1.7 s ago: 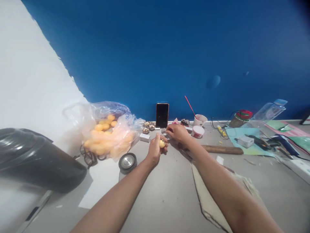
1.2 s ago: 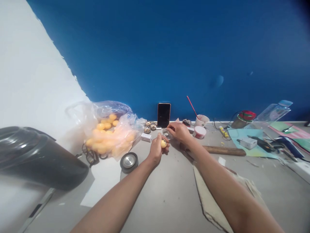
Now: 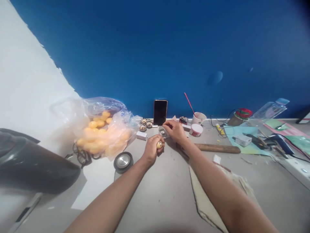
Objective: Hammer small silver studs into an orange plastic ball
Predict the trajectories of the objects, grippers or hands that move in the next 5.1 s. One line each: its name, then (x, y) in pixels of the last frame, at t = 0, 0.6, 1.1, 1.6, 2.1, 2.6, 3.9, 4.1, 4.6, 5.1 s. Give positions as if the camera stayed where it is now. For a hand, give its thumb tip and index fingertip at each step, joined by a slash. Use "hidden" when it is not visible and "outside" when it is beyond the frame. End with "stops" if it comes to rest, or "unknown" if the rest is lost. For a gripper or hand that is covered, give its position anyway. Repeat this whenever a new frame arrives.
orange plastic ball with silver studs: (159, 145) (157, 140) (159, 139) (160, 140) (160, 138) stops
left hand: (163, 137)/(163, 143) (154, 129)/(159, 137) (156, 132)/(161, 134) (159, 133)/(159, 134) (158, 134)/(160, 133) stops
right hand: (164, 126)/(163, 127) (159, 123)/(159, 123) (165, 138)/(164, 139) (162, 139)/(163, 140) (165, 137)/(166, 138) (166, 135)/(167, 138) (165, 137)/(166, 138) stops

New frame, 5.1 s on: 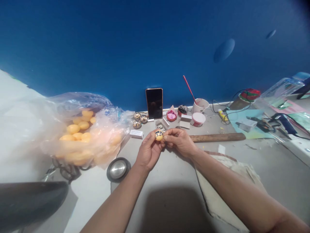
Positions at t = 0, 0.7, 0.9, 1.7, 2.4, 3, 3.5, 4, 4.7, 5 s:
orange plastic ball with silver studs: (159, 136) (160, 137) (160, 137) (160, 137) (159, 135) (162, 135) (159, 135) (158, 137) (166, 140) (167, 142)
claw hammer with wooden handle: (207, 138) (207, 138) (207, 138) (207, 138) (207, 138) (207, 138) (207, 138) (212, 138) (215, 145) (217, 149)
left hand: (156, 131)/(159, 130) (157, 133)/(161, 132) (158, 133)/(161, 133) (157, 133)/(161, 131) (156, 132)/(159, 129) (163, 134)/(161, 128) (164, 137)/(160, 128) (166, 139)/(161, 132) (171, 146)/(170, 134) (173, 148)/(172, 137)
right hand: (163, 137)/(164, 137) (162, 138)/(165, 139) (162, 137)/(166, 139) (161, 138)/(167, 140) (166, 132)/(168, 138) (165, 131)/(167, 139) (181, 127)/(181, 129) (189, 139)/(188, 136) (186, 141)/(186, 135) (183, 146)/(184, 140)

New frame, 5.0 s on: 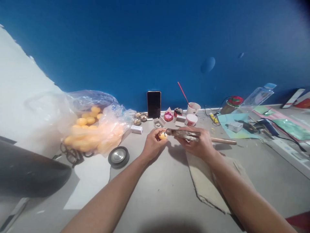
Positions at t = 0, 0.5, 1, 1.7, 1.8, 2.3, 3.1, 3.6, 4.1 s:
orange plastic ball with silver studs: (162, 135) (162, 136) (164, 136) (163, 137) (163, 136) (164, 137) (165, 135) (166, 138) (168, 141)
claw hammer with wooden handle: (203, 138) (204, 139) (205, 139) (205, 141) (205, 140) (206, 141) (213, 137) (205, 137) (205, 138)
left hand: (168, 140)/(167, 131) (169, 140)/(168, 130) (169, 141)/(168, 131) (170, 142)/(169, 132) (170, 142)/(169, 131) (170, 142)/(169, 132) (172, 140)/(168, 130) (171, 141)/(171, 136) (172, 145)/(174, 141)
right hand: (176, 136)/(177, 132) (177, 136)/(175, 133) (177, 135)/(176, 131) (177, 137)/(175, 133) (177, 136)/(176, 132) (178, 135)/(177, 131) (186, 133)/(185, 131) (185, 135)/(180, 132) (168, 122)/(168, 124)

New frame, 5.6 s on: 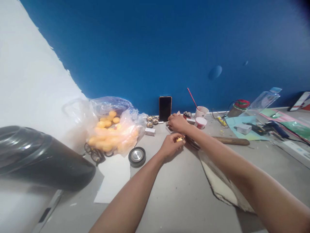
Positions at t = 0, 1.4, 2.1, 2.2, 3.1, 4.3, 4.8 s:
orange plastic ball with silver studs: (179, 139) (179, 139) (179, 134) (183, 137) (193, 134) (189, 136) (186, 134)
left hand: (186, 142)/(186, 139) (186, 140)/(185, 138) (182, 138)/(179, 131) (184, 140)/(183, 132) (154, 126)/(156, 129) (189, 140)/(191, 131) (186, 138)/(184, 132)
right hand: (171, 125)/(170, 126) (183, 130)/(184, 128) (182, 129)/(183, 129) (184, 127)/(184, 128) (188, 123)/(188, 126) (186, 125)/(187, 128) (187, 122)/(186, 126)

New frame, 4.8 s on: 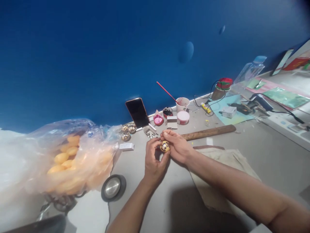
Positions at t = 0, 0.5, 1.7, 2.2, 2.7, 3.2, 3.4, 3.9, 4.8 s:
orange plastic ball with silver studs: (165, 146) (154, 145) (153, 143) (153, 143) (153, 143) (154, 144) (154, 144) (155, 146) (156, 145)
left hand: (166, 150)/(162, 144) (158, 145)/(151, 138) (156, 146)/(153, 139) (156, 146)/(153, 139) (156, 146)/(153, 139) (156, 146)/(153, 139) (156, 146)/(153, 139) (158, 147)/(156, 140) (158, 147)/(156, 140)
right hand: (163, 134)/(164, 135) (162, 135)/(164, 136) (157, 144)/(160, 145) (157, 144)/(160, 146) (156, 144)/(160, 145) (157, 144)/(160, 145) (156, 144)/(160, 145) (156, 144)/(161, 145) (158, 141)/(163, 143)

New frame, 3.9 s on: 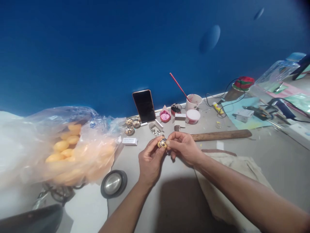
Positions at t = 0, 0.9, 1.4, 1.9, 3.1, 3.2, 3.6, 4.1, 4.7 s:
orange plastic ball with silver studs: (162, 144) (163, 144) (162, 146) (162, 145) (154, 140) (154, 139) (154, 140) (160, 141) (162, 143)
left hand: (165, 146)/(163, 138) (165, 146)/(162, 137) (164, 146)/(162, 140) (163, 147)/(163, 136) (158, 142)/(153, 132) (159, 142)/(155, 131) (161, 143)/(155, 132) (167, 145)/(161, 134) (167, 147)/(163, 135)
right hand: (164, 143)/(168, 143) (166, 139)/(170, 142) (164, 145)/(166, 145) (165, 143)/(166, 143) (188, 140)/(184, 133) (189, 142)/(186, 135) (186, 143)/(187, 135) stops

